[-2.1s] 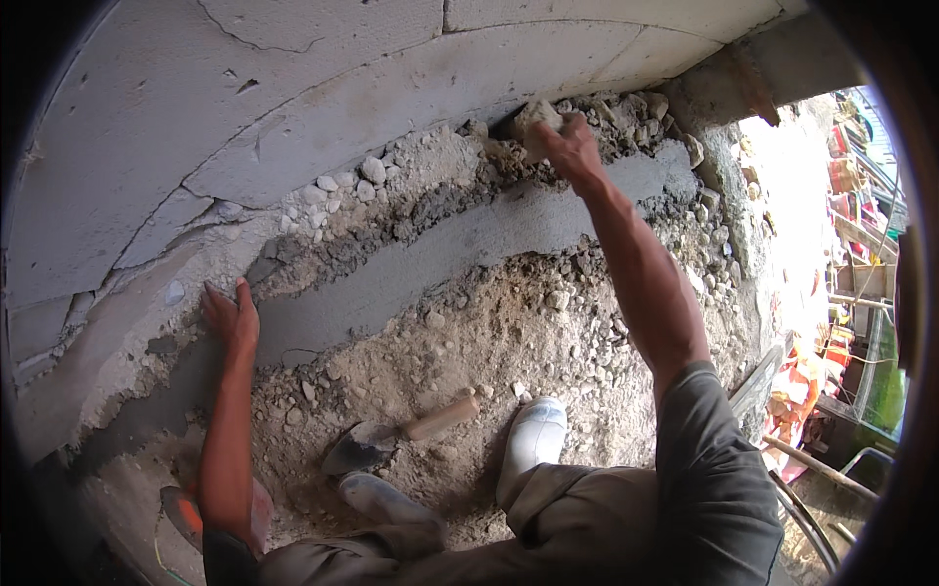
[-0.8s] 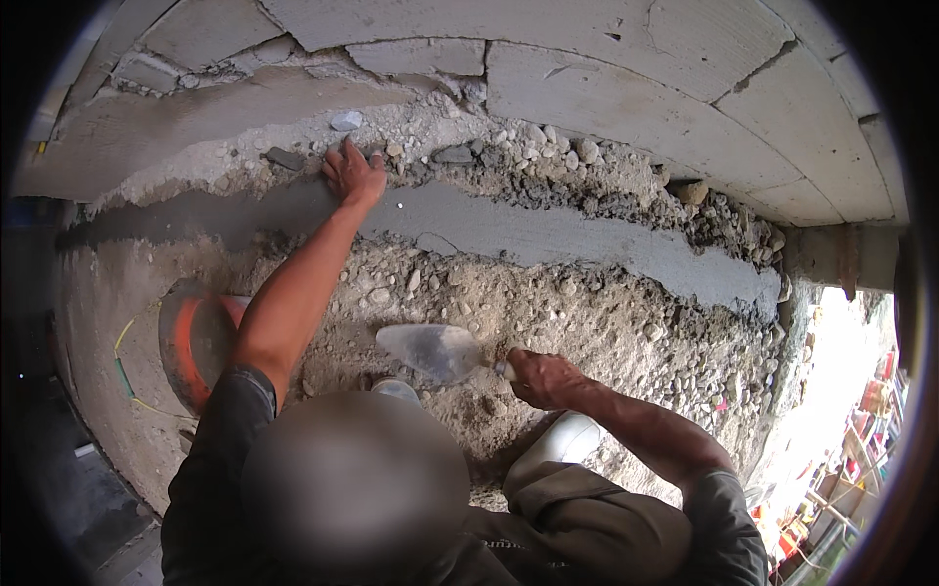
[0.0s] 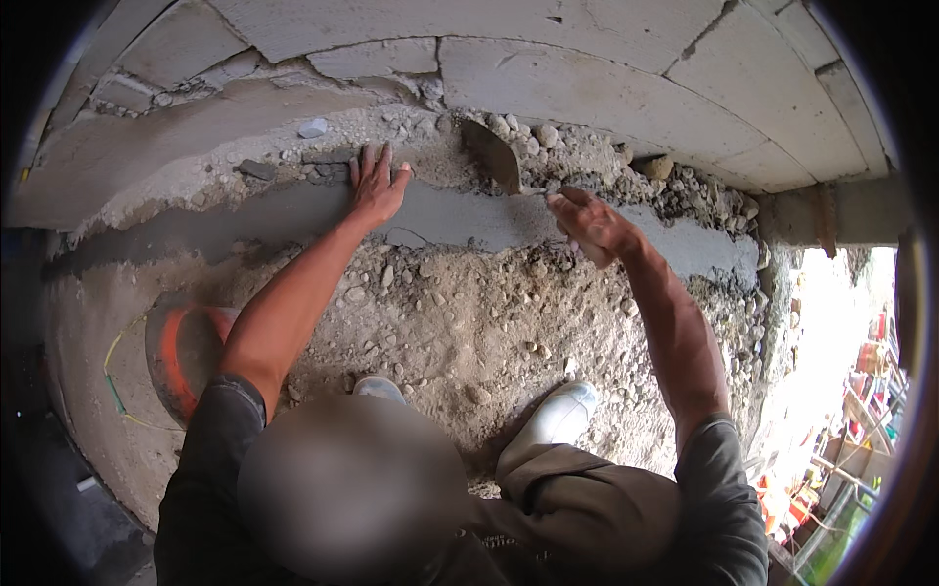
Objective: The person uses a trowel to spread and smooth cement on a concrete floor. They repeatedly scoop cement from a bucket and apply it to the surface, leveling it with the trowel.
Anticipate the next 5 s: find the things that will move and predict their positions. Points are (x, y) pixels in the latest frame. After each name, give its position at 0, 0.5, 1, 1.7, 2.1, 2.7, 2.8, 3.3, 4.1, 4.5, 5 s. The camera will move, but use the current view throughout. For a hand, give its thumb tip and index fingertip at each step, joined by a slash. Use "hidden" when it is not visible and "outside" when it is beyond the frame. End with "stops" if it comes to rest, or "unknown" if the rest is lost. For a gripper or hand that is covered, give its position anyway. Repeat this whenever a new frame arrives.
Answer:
steel trowel with wooden handle: (514, 176) (473, 189) (603, 191) (687, 202) (629, 187) (608, 184) (654, 186) (619, 178) (369, 162) (427, 139) (452, 156)
pale blue-grey block fragment: (312, 127) (312, 127) (312, 127) (312, 127) (312, 127) (312, 127) (312, 127) (312, 127) (312, 127) (343, 110) (385, 117)
left hand: (407, 166)/(384, 144) (437, 158)/(416, 139) (407, 164)/(397, 149) (435, 175)/(426, 151) (458, 165)/(450, 141) (458, 166)/(450, 142) (440, 160)/(432, 136) (327, 138)/(285, 140) (287, 148)/(283, 147) (371, 111)/(337, 108) (398, 108)/(373, 121)
right hand: (561, 200)/(555, 209) (533, 197)/(525, 211) (641, 211)/(641, 220) (707, 226)/(704, 228) (665, 210)/(660, 215) (652, 196)/(649, 197) (681, 202)/(679, 206) (666, 191)/(664, 191) (404, 154)/(421, 150) (465, 144)/(485, 150) (488, 154)/(506, 146)

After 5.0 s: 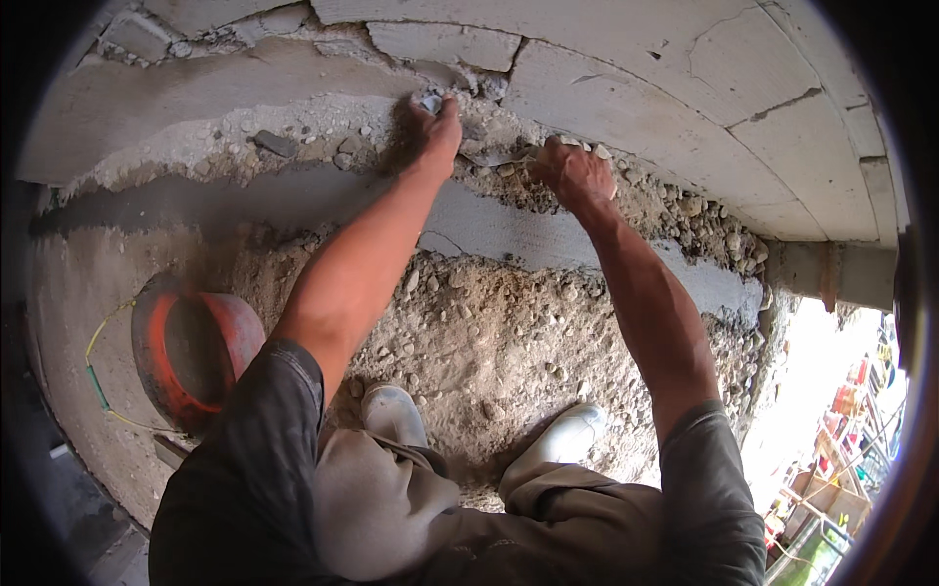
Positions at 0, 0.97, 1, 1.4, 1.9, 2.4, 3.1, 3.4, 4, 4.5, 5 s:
steel trowel with wooden handle: (499, 158) (525, 156) (526, 159) (516, 134) (495, 135) (493, 180) (599, 144) (583, 151) (668, 197) (646, 202) (628, 191)
pale blue-grey block fragment: (430, 103) (408, 333) stops
left hand: (443, 96)/(409, 104) (440, 161)/(428, 144) (439, 160)/(428, 146) (441, 160)/(435, 150) (380, 155)/(371, 149) (399, 160)/(392, 147) (466, 202)/(459, 170) (484, 210)/(481, 180) (505, 227)/(506, 194) (541, 209)/(531, 172) (543, 266)/(549, 222)
right hand: (535, 162)/(553, 157) (589, 191)/(580, 187) (590, 192)/(579, 187) (560, 167)/(555, 171) (555, 162)/(538, 143) (572, 201)/(554, 191) (635, 198)/(629, 190) (639, 208)/(624, 190) (685, 249)/(681, 246) (679, 259)/(672, 248) (653, 244)/(647, 236)

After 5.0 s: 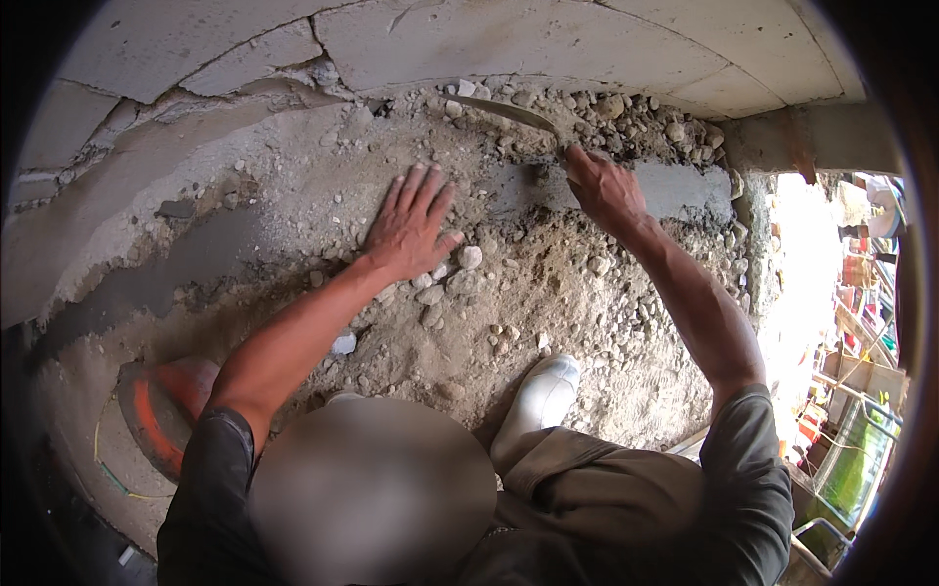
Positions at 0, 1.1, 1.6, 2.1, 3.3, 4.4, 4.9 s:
steel trowel with wooden handle: (525, 119) (505, 213) (380, 224) (376, 226) (470, 124) (585, 150) (532, 315)
left hand: (454, 231)/(446, 183) (313, 220)/(293, 198) (259, 236)/(258, 214) (240, 232)/(234, 215) (416, 332)/(414, 290) (411, 331)/(411, 293) (407, 330)/(407, 295)
right hand: (573, 166)/(566, 160) (480, 272)/(501, 254) (406, 307)/(412, 275) (408, 309)/(416, 283) (521, 161)/(532, 152) (636, 197)/(643, 191) (489, 131)/(482, 113)

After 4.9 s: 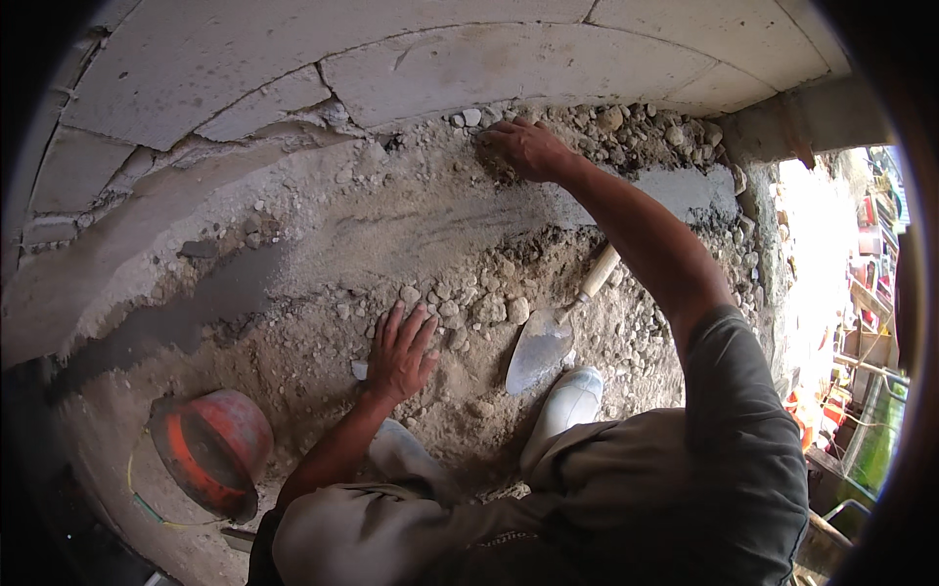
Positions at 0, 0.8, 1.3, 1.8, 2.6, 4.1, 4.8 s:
rough dark brown rock: (499, 158) (498, 152) (499, 155) (494, 146) (488, 149) (515, 135) (592, 123)
right hand: (496, 156)/(488, 138) (484, 154)/(505, 125) (489, 150)/(505, 129) (487, 148)/(506, 125) (480, 154)/(501, 125) (504, 145)/(530, 128) (600, 127)/(602, 125)

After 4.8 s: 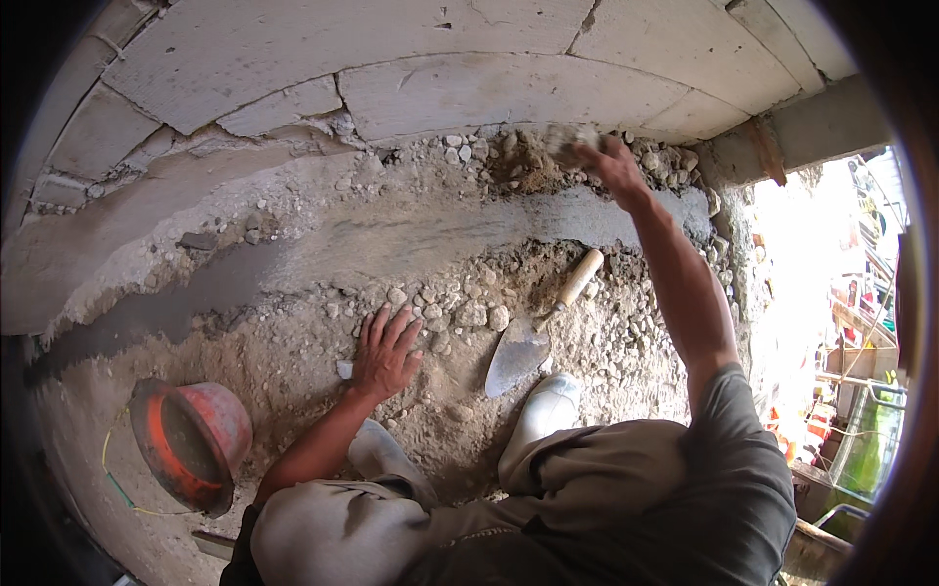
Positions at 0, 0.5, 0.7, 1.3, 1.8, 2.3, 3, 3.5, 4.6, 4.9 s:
steel trowel with wooden handle: (538, 327) (538, 327) (538, 327) (538, 327) (530, 348) (365, 183) (480, 169) (461, 156) (611, 167) (612, 169)
rough dark brown rock: (572, 146) (721, 356) (698, 374) hidden hidden hidden hidden hidden hidden hidden
right hand: (579, 149)/(582, 149) (727, 341)/(719, 342) (712, 365)/(704, 366) (689, 272)/(692, 258) (567, 317)/(567, 309) (415, 170)/(418, 166) (513, 163)/(525, 161) (493, 161)/(518, 185) (628, 176)/(631, 181) (637, 181)/(643, 188)

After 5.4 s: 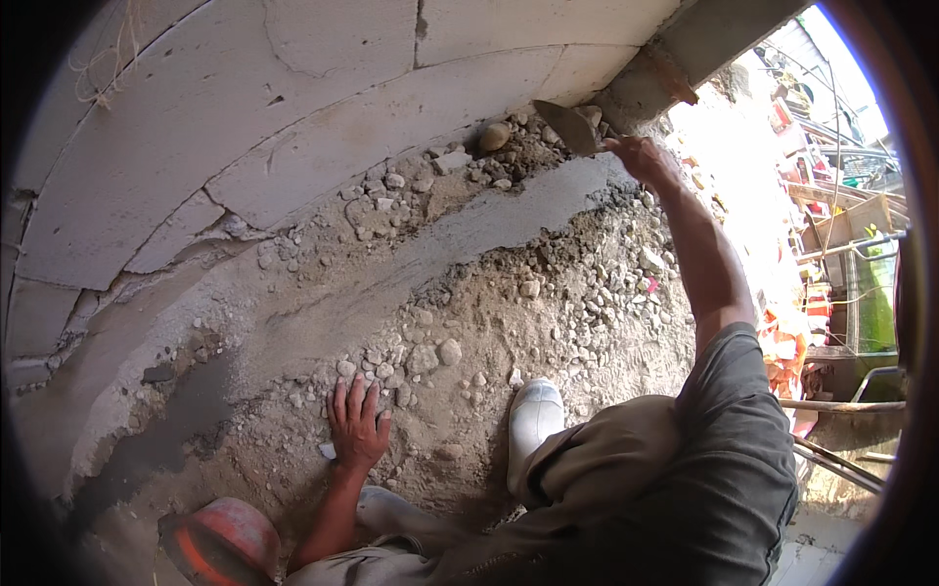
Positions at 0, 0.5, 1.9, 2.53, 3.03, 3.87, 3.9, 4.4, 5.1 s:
steel trowel with wooden handle: (580, 133) (564, 143) (519, 155) (508, 162) (548, 188) (554, 343) stops
round tan stone: (494, 136) (494, 136) (494, 136) (494, 136) (494, 136) (478, 149) (480, 148) (695, 141) hidden
small beige stone: (590, 114) (590, 114) (590, 114) (590, 114) (590, 114) (590, 114) (590, 114) (590, 114) (568, 122)
right hand: (600, 144)/(613, 153) (582, 147)/(596, 162) (542, 156)/(560, 166) (529, 159)/(549, 167) (584, 185)/(604, 203) (465, 146)/(485, 146) (469, 143)/(487, 145) (662, 137)/(666, 148) (579, 128)/(581, 129)

